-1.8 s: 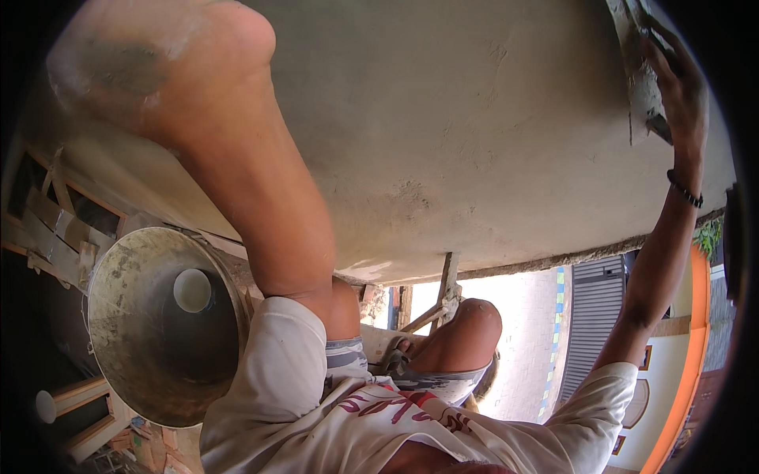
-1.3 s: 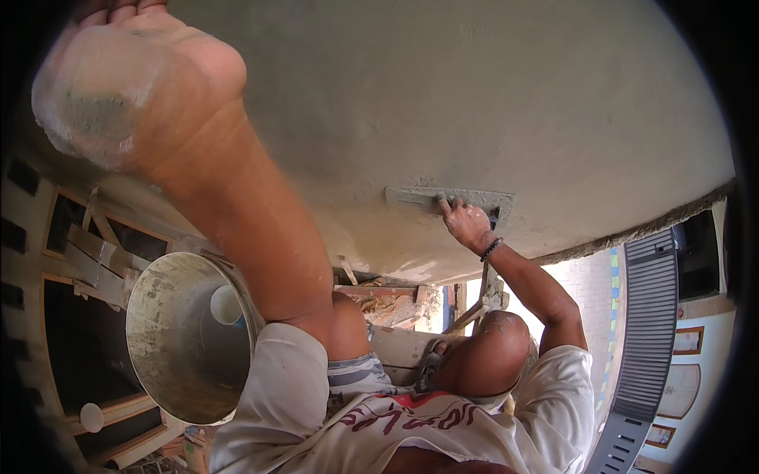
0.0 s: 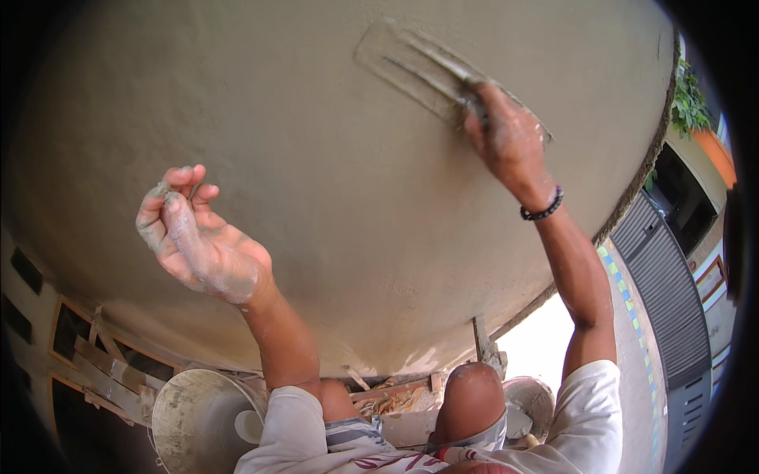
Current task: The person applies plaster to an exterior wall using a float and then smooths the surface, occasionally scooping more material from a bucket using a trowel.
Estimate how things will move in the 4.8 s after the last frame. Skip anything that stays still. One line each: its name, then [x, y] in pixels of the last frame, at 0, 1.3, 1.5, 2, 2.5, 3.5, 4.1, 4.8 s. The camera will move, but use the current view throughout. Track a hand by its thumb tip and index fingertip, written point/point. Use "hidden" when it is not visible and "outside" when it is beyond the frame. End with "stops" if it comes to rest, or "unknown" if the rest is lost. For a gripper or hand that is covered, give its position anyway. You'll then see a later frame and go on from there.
rectangular plastering float: [451, 85] [405, 164] [454, 96] [458, 305] [489, 171] [457, 220] [416, 238] [442, 240]
left hand: [170, 200]/[166, 189] [111, 227]/[106, 216] [131, 235]/[129, 196] [125, 205]/[137, 174] [215, 184]/[214, 166] [218, 189]/[213, 169] [172, 212]/[165, 196] [167, 218]/[163, 205]
right hand: [472, 113]/[477, 89] [450, 185]/[447, 163] [404, 88]/[402, 69] [451, 320]/[458, 313] [507, 195]/[509, 176] [474, 238]/[477, 223] [418, 245]/[417, 227] [448, 255]/[440, 243]

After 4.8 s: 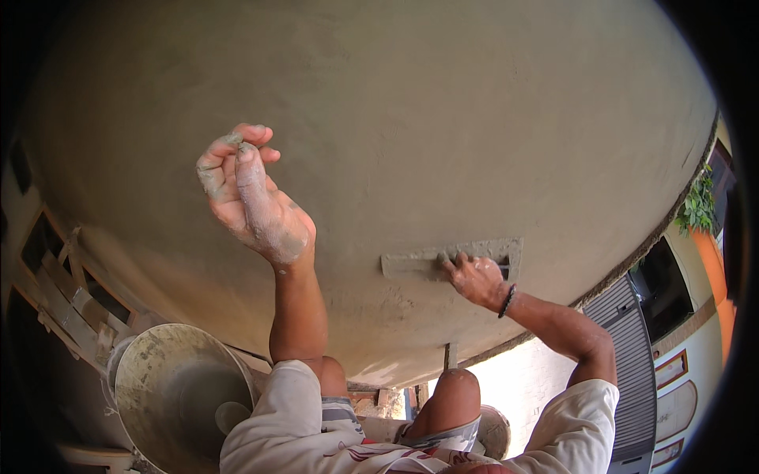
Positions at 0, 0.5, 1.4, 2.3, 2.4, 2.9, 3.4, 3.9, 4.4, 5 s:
rectangular plastering float: [452, 261] outside hidden [401, 81] [412, 170] outside outside [465, 82] outside [614, 30]
left hand: [240, 153]/[240, 137] [222, 164]/[219, 151] [195, 181]/[195, 169] [195, 182]/[195, 169] [190, 181]/[190, 165] [184, 186]/[183, 172] [168, 195]/[171, 180] [192, 193]/[195, 181] [182, 187]/[186, 174] [180, 187]/[182, 167]

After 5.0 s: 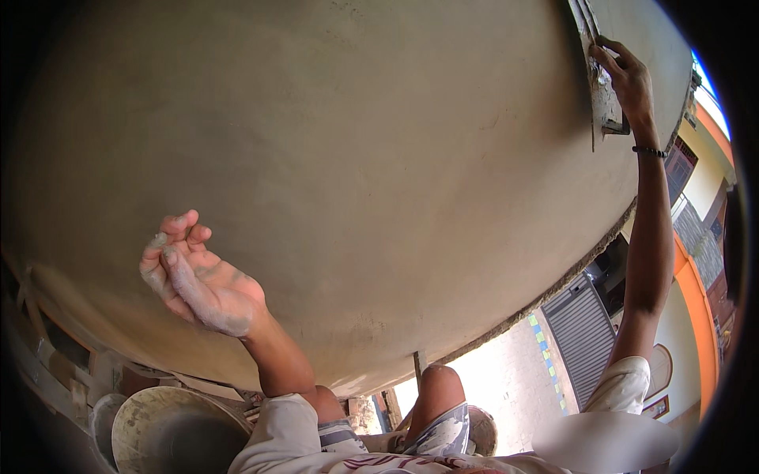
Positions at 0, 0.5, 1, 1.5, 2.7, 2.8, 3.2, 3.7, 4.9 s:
rectangular plastering float: [595, 71] [480, 274] [607, 243] [602, 189] [522, 226] [451, 270] [585, 241] [402, 323] [608, 210]
left hand: [168, 256]/[164, 230] [203, 267]/[201, 231] [356, 262]/[361, 231] [424, 253]/[421, 233] [466, 287]/[463, 253] [475, 285]/[474, 253] [476, 290]/[482, 258] [488, 291]/[498, 272] [446, 285]/[439, 271]
right hand: [594, 45]/[596, 39] [492, 284]/[485, 272] [620, 247]/[619, 237] [608, 189]/[616, 186] [523, 244]/[528, 246] [452, 285]/[460, 282] [604, 216]/[605, 212] [408, 334]/[415, 328] [612, 208]/[609, 208]

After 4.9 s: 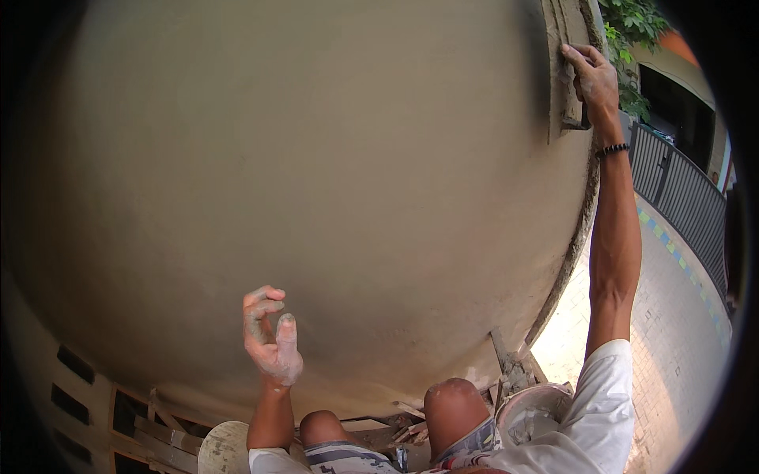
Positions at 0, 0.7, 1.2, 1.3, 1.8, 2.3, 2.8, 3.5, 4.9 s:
rectangular plastering float: [566, 62] [465, 126] [419, 22] [343, 121] outside [254, 230] outside [233, 211] [382, 95]
left hand: [288, 319]/[279, 310] [263, 308]/[251, 297] [273, 300]/[265, 289] [287, 306]/[277, 294] [280, 316]/[269, 309] [244, 341]/[237, 336] [253, 338]/[246, 331] [248, 337]/[243, 331] [226, 332]/[221, 309]
right hand: [564, 55]/[570, 58] [484, 143]/[492, 128] [425, 9]/[447, 7] [369, 128]/[387, 112] outside [266, 235]/[265, 219] unknown

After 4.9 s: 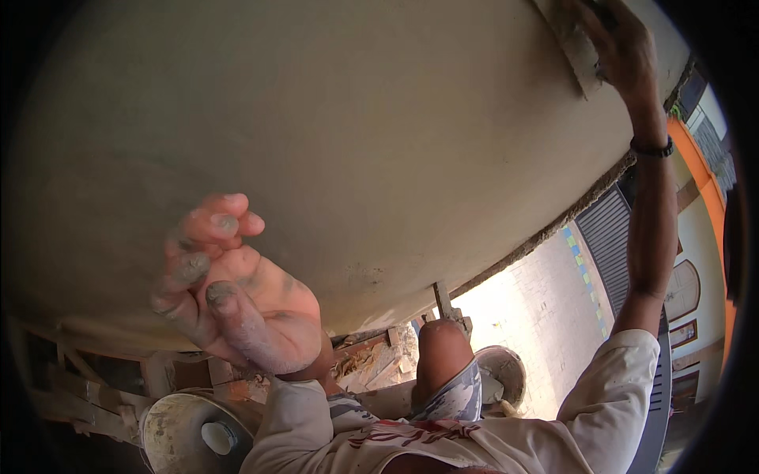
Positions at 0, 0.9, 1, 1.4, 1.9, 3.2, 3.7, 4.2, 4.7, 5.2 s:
rectangular plastering float: [574, 36] [484, 268] [487, 271] [490, 287] [504, 302] [507, 335] [498, 326] [511, 332] [518, 327] [508, 330]
pointed trowel with wooden handle: [495, 395] [495, 395] [495, 395] [495, 395] [495, 395] [500, 392] [524, 388] [555, 368] [530, 368] [507, 390]
left hand: [216, 307]/[200, 243] [231, 370]/[224, 362] [196, 414]/[192, 420] [248, 437]/[240, 437] [237, 439]/[231, 440] [484, 354]/[489, 341] [482, 347]/[485, 331] [492, 352]/[495, 337] [502, 349]/[504, 334] [495, 347]/[499, 332]
right hand: [555, 21]/[558, 12] [496, 276]/[498, 262] [498, 279]/[501, 266] [501, 295]/[507, 284] [521, 318]/[523, 301] [499, 407]/[506, 404] [516, 414]/[519, 412] [535, 393]/[540, 397] [512, 395]/[520, 392] [499, 418]/[504, 419]

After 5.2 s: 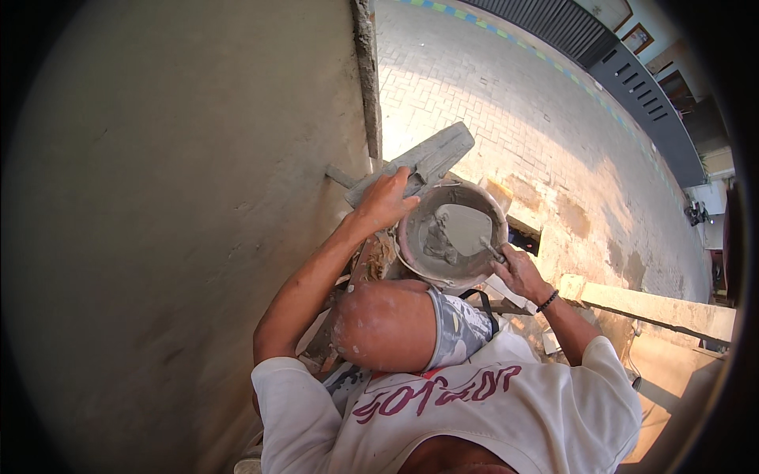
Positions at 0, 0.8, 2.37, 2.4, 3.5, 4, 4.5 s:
rectangular plastering float: [412, 168] [395, 190] [424, 156] [423, 156] [467, 165] [484, 176] [461, 162]
pointed trowel with wooden handle: [473, 233] [452, 154] [445, 266] [446, 266] [489, 244] [487, 253] [468, 268]
small plaster bucket: [451, 233] [451, 233] [451, 233] [451, 233] [451, 247] [454, 250] [457, 249]
left hand: [413, 200]/[404, 179] [373, 176]/[392, 179] [419, 177]/[424, 189] [419, 177]/[424, 190] [455, 198]/[455, 204] [472, 206]/[471, 212] [460, 190]/[462, 201]
right hand: [495, 263]/[503, 257] [496, 166]/[494, 152] [468, 277]/[473, 272] [471, 278]/[474, 273] [517, 262]/[514, 251] [506, 268]/[507, 264] [480, 288]/[478, 281]

